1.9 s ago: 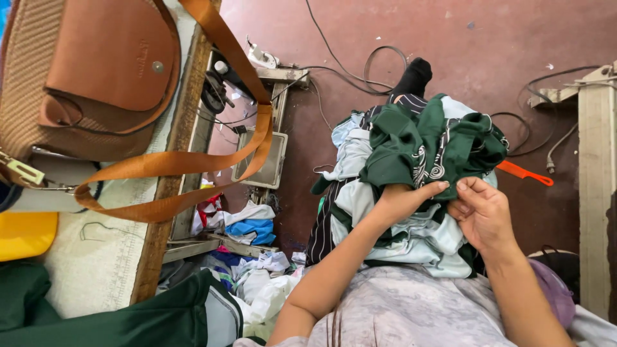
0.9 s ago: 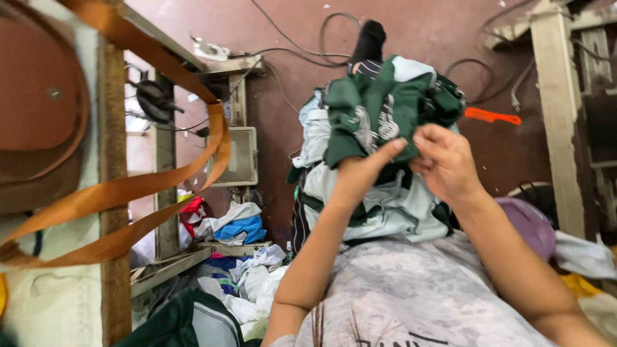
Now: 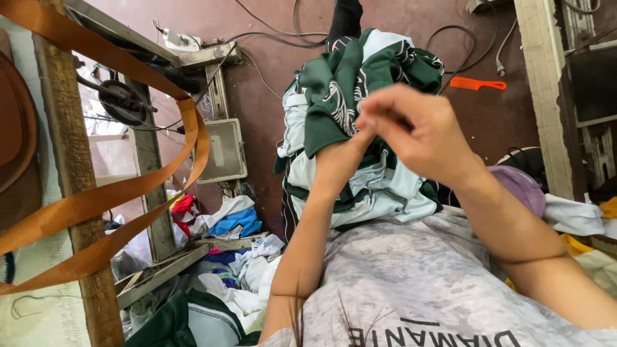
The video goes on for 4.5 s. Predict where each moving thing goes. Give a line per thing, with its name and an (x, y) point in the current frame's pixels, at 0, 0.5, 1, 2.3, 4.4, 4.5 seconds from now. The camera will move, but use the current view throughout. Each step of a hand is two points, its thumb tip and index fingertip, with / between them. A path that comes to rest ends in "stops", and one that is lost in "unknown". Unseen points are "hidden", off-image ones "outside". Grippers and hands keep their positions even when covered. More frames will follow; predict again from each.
dark green jersey with white pattern: (364, 85) (357, 86) (362, 88) (375, 95) (367, 101) (370, 102)
left hand: (380, 116)/(350, 92) (378, 117)/(368, 103) (384, 125)/(349, 102) (400, 142)/(390, 132) (392, 127)/(356, 116) (388, 125)/(352, 112)
right hand: (362, 118)/(359, 110) (375, 121)/(375, 114) (386, 117)/(386, 120) (419, 114)/(416, 123) unknown

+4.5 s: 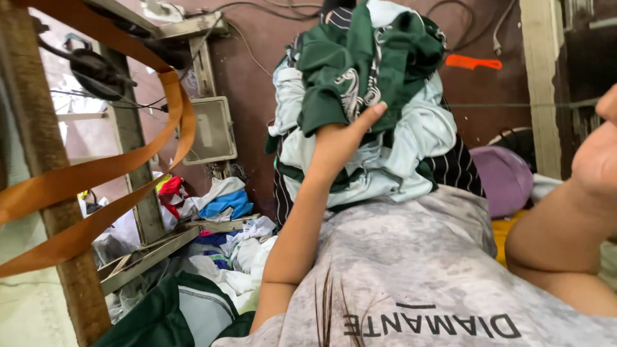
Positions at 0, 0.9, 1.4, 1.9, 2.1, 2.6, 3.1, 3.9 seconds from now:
left hand: (389, 94)/(349, 82) (384, 93)/(345, 83) (385, 115)/(353, 87) (369, 110)/(353, 80) (379, 104)/(358, 86) (388, 116)/(377, 92) (396, 136)/(392, 118) (393, 125)/(378, 116)

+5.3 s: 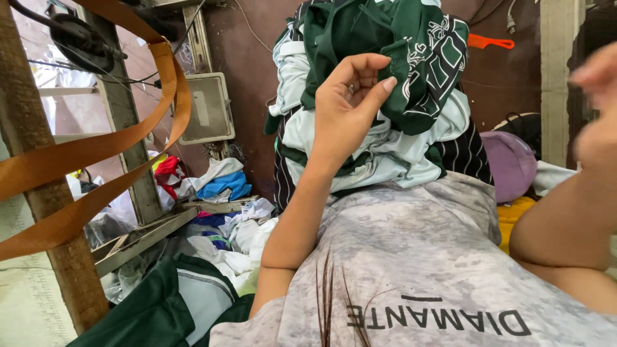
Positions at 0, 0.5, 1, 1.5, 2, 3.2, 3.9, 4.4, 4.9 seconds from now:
dark green jersey with white pattern: (395, 50) (392, 43) (392, 38) (390, 38) (390, 40) (384, 45) (383, 42) (385, 49) (387, 52)
sewing needle with thread: hidden (413, 70) (413, 68) (411, 70) (410, 73) (423, 77) (412, 84) (400, 102) hidden
left hand: (391, 81)/(385, 62) (392, 82)/(388, 68) (393, 83)/(387, 70) (394, 84)/(388, 74) (395, 87)/(391, 76) (403, 98)/(400, 85) (395, 98)/(394, 82) (395, 105)/(380, 94) (396, 99)/(373, 94)

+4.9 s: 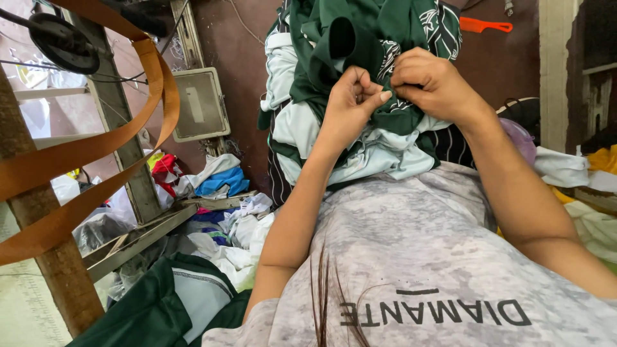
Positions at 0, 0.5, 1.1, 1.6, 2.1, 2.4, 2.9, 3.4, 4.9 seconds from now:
dark green jersey with white pattern: (378, 46) (371, 27) (372, 37) (380, 41) (379, 44) (379, 45) (382, 52) (380, 56) (381, 57)
sewing needle with thread: hidden hidden hidden (401, 79) (431, 80) (430, 88) (419, 92) (409, 96) (468, 64)
left hand: (389, 94)/(365, 90) (387, 86)/(369, 82) (388, 89)/(364, 84) (394, 93)/(366, 92) (389, 91)/(362, 93) (385, 90)/(360, 93) (389, 100)/(379, 83) (392, 102)/(380, 87) (396, 103)/(380, 95)
right hand: (393, 88)/(395, 90) (396, 81)/(393, 77) (411, 60)/(414, 68) (406, 78)/(409, 77) (431, 75)/(439, 64) (433, 88)/(431, 80) (430, 86)/(425, 91) (425, 96)/(419, 91) (467, 69)/(459, 80)

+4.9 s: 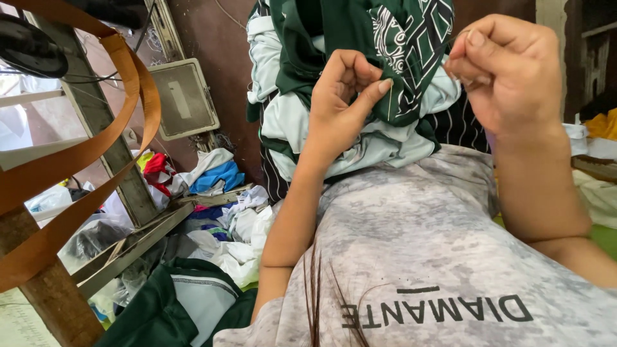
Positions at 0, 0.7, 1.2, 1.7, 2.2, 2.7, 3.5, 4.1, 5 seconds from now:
dark green jersey with white pattern: (366, 34) (356, 24) (359, 35) (360, 37) (363, 41) (362, 44) (362, 35) stops
sewing needle with thread: (461, 34) hidden hidden hidden (393, 74) (392, 77) (394, 72) (395, 77) (387, 83)
left hand: (386, 83)/(368, 76) (375, 78)/(350, 72) (368, 84)/(346, 79) (362, 83)/(339, 78) (365, 85)/(346, 80) (369, 88)/(350, 81) (374, 87)/(357, 79) (374, 88)/(355, 73) (368, 89)/(350, 71)
right hand: (460, 40)/(452, 52) (378, 67)/(381, 70) (489, 56)/(475, 78) (608, 50)/(581, 58) (431, 60)/(408, 64) (437, 67)/(411, 68) (435, 62)/(414, 67) (416, 62)/(400, 69) (396, 78)/(388, 74)

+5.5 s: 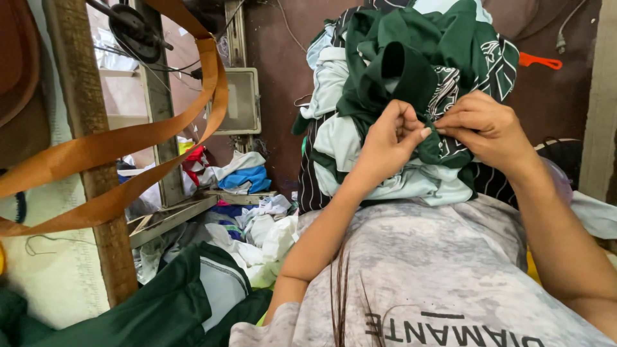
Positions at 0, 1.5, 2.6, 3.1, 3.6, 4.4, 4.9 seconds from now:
dark green jersey with white pattern: (424, 72) (436, 73) (428, 84) (428, 88) (428, 85) (431, 64) (432, 77)
sewing needle with thread: (433, 127) (456, 109) hidden hidden hidden (438, 126) (438, 131)
left hand: (427, 131)/(413, 123) (448, 121)/(424, 112) (435, 128)/(414, 124) (427, 127)/(403, 123) (407, 126)/(414, 108) (419, 114)/(402, 103) (415, 114)/(395, 106)
right hand: (439, 128)/(435, 127) (462, 110)/(460, 104) (503, 127)/(498, 123) outside/(600, 126) unknown

